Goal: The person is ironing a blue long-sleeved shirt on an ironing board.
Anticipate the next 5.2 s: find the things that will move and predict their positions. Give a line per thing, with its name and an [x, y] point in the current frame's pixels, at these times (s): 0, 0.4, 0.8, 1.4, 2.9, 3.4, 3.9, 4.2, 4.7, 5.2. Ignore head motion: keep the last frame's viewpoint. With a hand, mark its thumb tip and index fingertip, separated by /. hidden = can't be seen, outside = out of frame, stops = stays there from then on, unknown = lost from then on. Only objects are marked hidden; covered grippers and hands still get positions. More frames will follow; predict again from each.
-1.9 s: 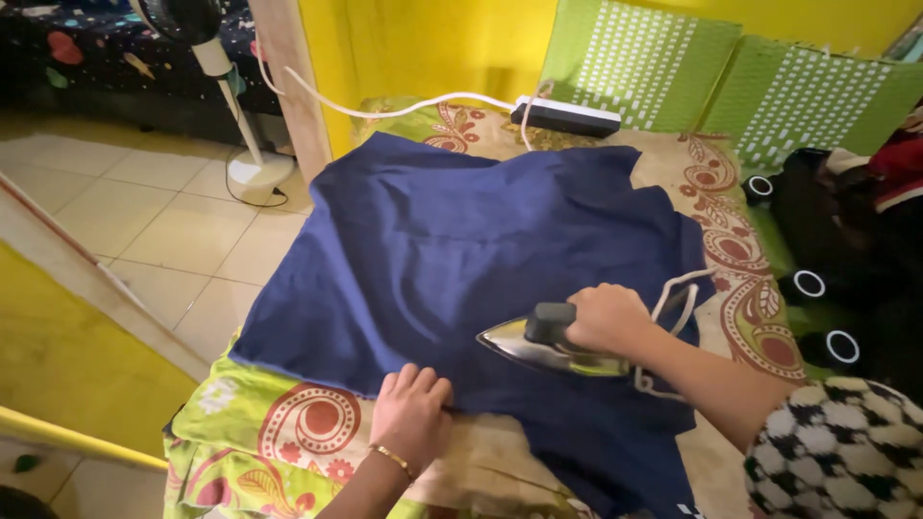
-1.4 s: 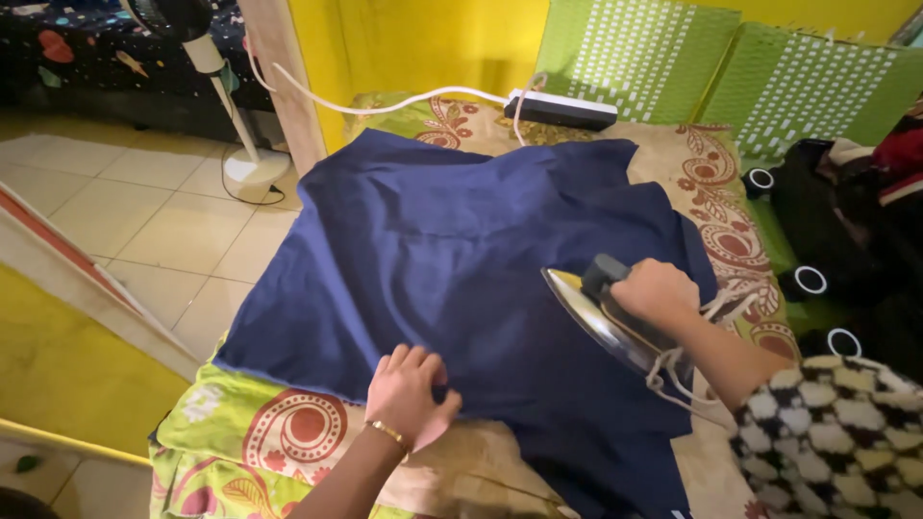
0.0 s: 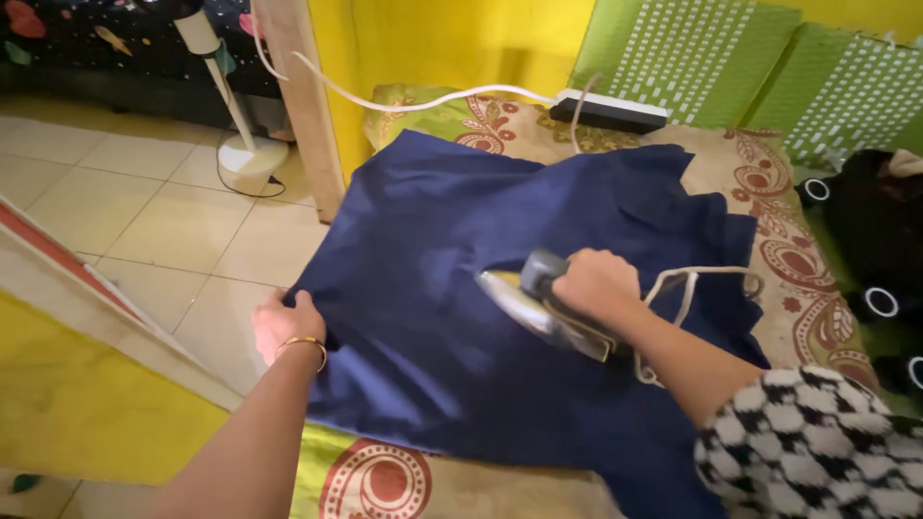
navy blue shirt: [512, 296] [491, 293] [491, 294] [493, 293] [469, 289] [469, 293] [492, 297] stops
corded clothes iron with gray handle: [549, 306] [499, 327] [469, 309] [427, 292] [365, 318] [358, 332] [358, 369] [403, 394] [500, 358] [456, 301]
left hand: [312, 292]/[293, 295] [327, 290]/[304, 306] [312, 297]/[304, 308] [310, 298]/[299, 313] [290, 382]/[284, 394] [269, 389]/[268, 394] [237, 405]/[237, 406] [243, 382]/[235, 376] [348, 354]/[292, 335] [301, 346]/[291, 343]
right hand: [562, 290]/[568, 282] [509, 310]/[519, 297] [488, 285]/[498, 275] [441, 269]/[446, 262] [369, 289]/[378, 281] [364, 303]/[371, 298] [365, 347]/[369, 337] [414, 371]/[420, 356] [507, 341]/[519, 325] [466, 282]/[477, 276]

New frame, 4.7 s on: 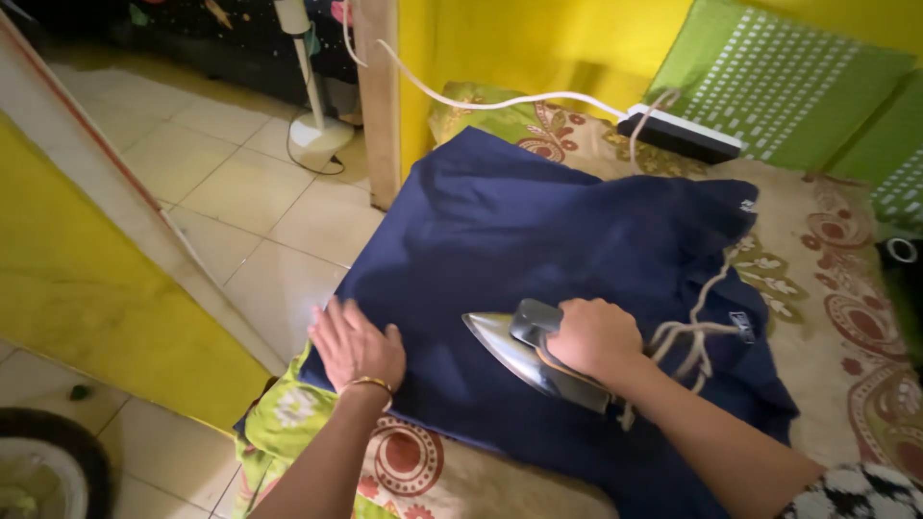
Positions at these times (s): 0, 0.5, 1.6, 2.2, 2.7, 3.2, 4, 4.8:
navy blue shirt: [555, 296] [542, 290] [551, 297] [548, 289] [541, 288] [548, 280] [528, 279] [533, 289]
corded clothes iron with gray handle: [539, 355] [503, 293] [507, 327] [511, 333] [482, 294] [441, 346] [404, 322] [491, 318]
left hand: [392, 327]/[345, 301] [353, 311]/[344, 308] [412, 293]/[375, 291] [384, 279]/[358, 280] [347, 307]/[340, 317] [320, 348]/[307, 358] [302, 357]/[305, 359] [349, 274]/[318, 294]
right hand: [549, 339]/[563, 326] [516, 277]/[527, 272] [523, 307]/[532, 304] [522, 317]/[534, 309] [497, 275]/[506, 271] [452, 328]/[461, 313] [418, 304]/[426, 297] [510, 296]/[517, 289]

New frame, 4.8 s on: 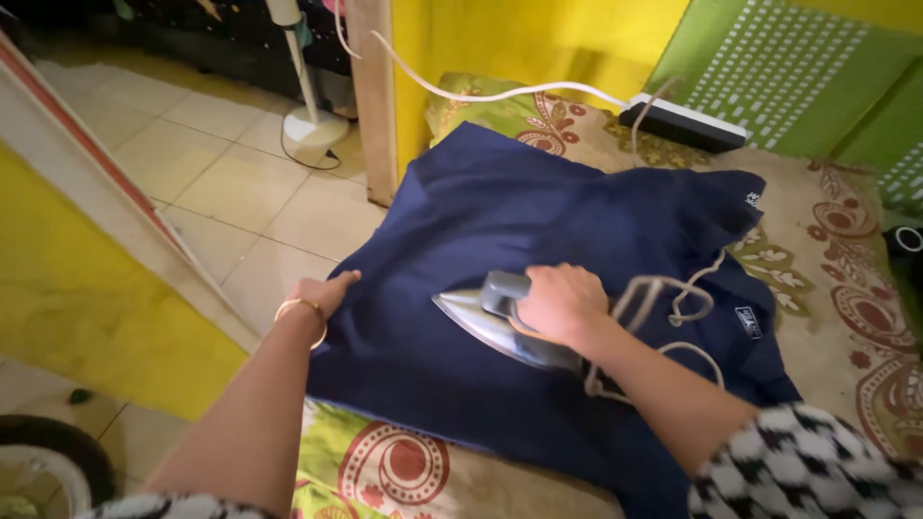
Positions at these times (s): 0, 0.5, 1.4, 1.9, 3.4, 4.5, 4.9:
navy blue shirt: [548, 288] [559, 299] [566, 297] [554, 294] stops
corded clothes iron with gray handle: [509, 321] [467, 288] [438, 311] [618, 323] [853, 390] outside outside
left hand: [358, 275]/[326, 295] [368, 247]/[357, 248] [348, 309]/[336, 313] [365, 304]/[336, 290] [575, 333]/[567, 313] [764, 437]/[751, 407] [754, 387]/[735, 367]
right hand: [529, 299]/[535, 291] [488, 279]/[493, 271] [461, 299]/[469, 288] [618, 300]/[631, 292] [812, 360]/[825, 361] [904, 330]/outside [752, 377]/[762, 392]

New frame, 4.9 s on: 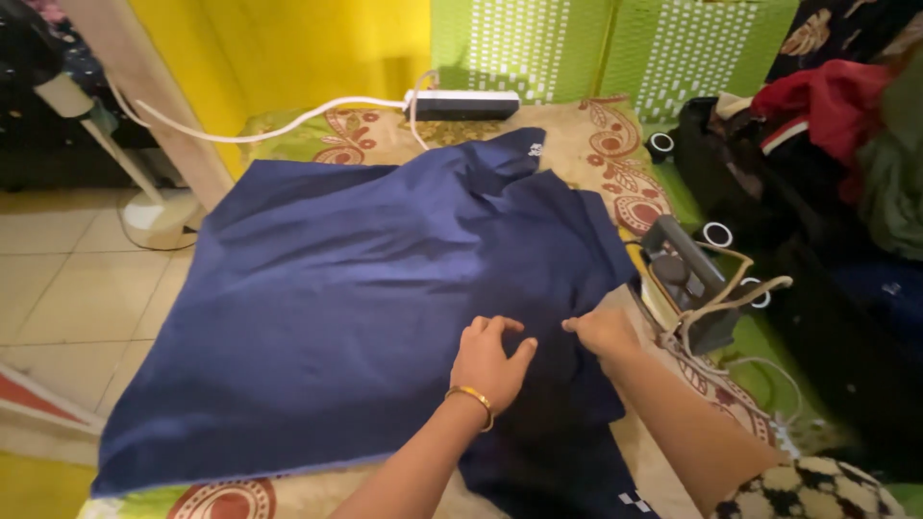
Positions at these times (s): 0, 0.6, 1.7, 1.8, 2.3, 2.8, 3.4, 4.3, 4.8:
navy blue shirt: [397, 317] [365, 310] [332, 322] [332, 331] [320, 341] [306, 351] [312, 355] [396, 283] [449, 276]
left hand: [532, 343]/[519, 331] [447, 335]/[416, 322] [322, 269]/[339, 280] [295, 266]/[303, 275] [157, 317]/[178, 313] [213, 362]/[209, 354] [201, 359]/[215, 352] [234, 165]/[244, 156] [346, 153]/[373, 155]
right hand: [567, 325]/[583, 334] [431, 419]/[422, 406] [373, 286]/[357, 304] [412, 251]/[405, 275] [296, 357]/[294, 292] [273, 310]/[273, 317] [248, 289]/[268, 292] [574, 109]/[566, 114] [626, 106]/[597, 99]

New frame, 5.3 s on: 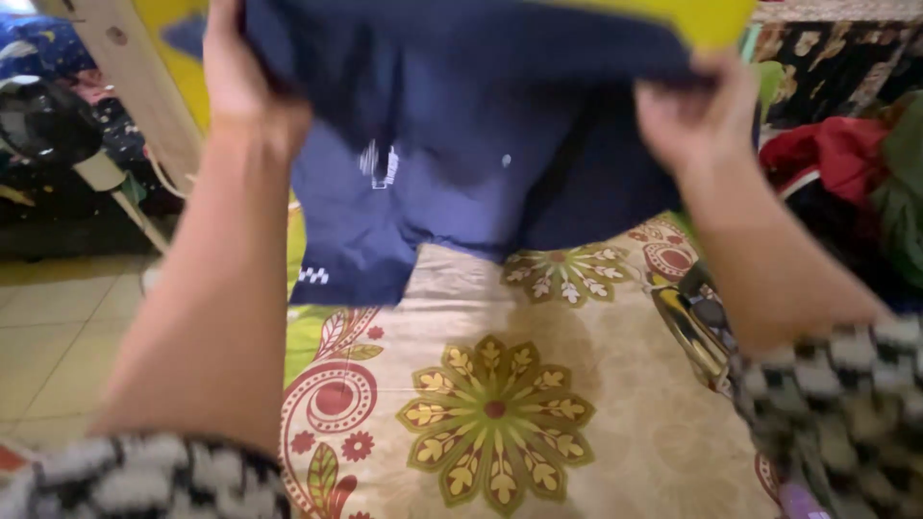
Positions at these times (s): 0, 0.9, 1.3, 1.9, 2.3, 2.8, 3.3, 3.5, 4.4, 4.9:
navy blue shirt: [461, 137] [442, 304] [435, 305] [447, 321] [439, 320] [440, 328] [420, 334] [417, 335] [438, 335] [434, 320]
right hand: [698, 56]/[688, 40] [608, 331]/[607, 333] [591, 289]/[584, 288] [510, 376]/[508, 385] [478, 399]/[479, 402] [415, 490]/[415, 482] outside/[425, 509] [429, 512]/[477, 487] [617, 390]/[656, 358] [665, 312]/[673, 301]

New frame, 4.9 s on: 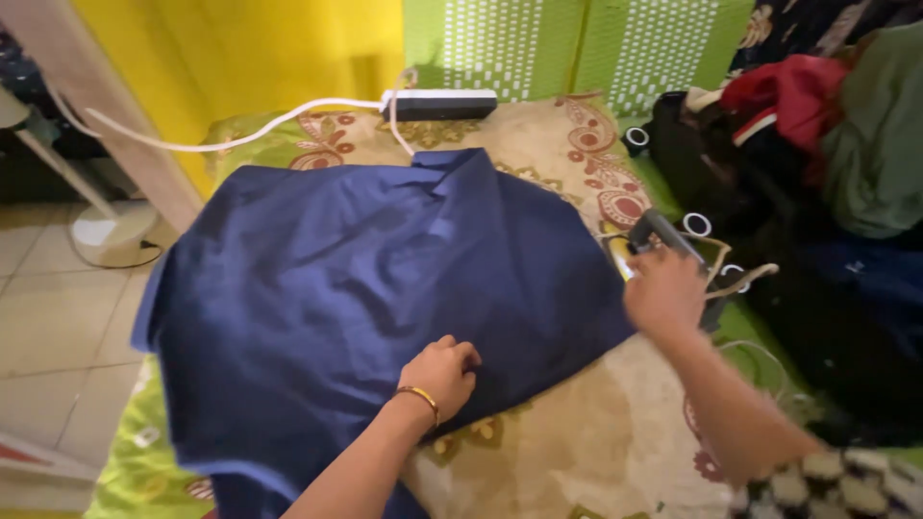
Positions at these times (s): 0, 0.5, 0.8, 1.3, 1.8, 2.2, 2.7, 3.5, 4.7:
corded clothes iron with gray handle: [656, 259] [663, 272] [698, 269] [612, 260] [485, 352] [458, 368] [418, 334] [346, 331] [276, 343]
left hand: [469, 373]/[475, 365] [591, 355]/[576, 332] [586, 333]/[582, 324] [521, 337]/[524, 328] [378, 397]/[316, 358] [277, 403]/[174, 417] [204, 391]/[188, 418] [210, 341]/[189, 364] [204, 400]/[212, 418]
right hand: [631, 277]/[641, 264] [657, 243]/[661, 226] [707, 241]/[692, 227] [618, 234]/[612, 233] [501, 332]/[491, 315] [468, 344]/[466, 330] [425, 314]/[427, 301] [355, 307]/[354, 292] [274, 315]/[275, 307]

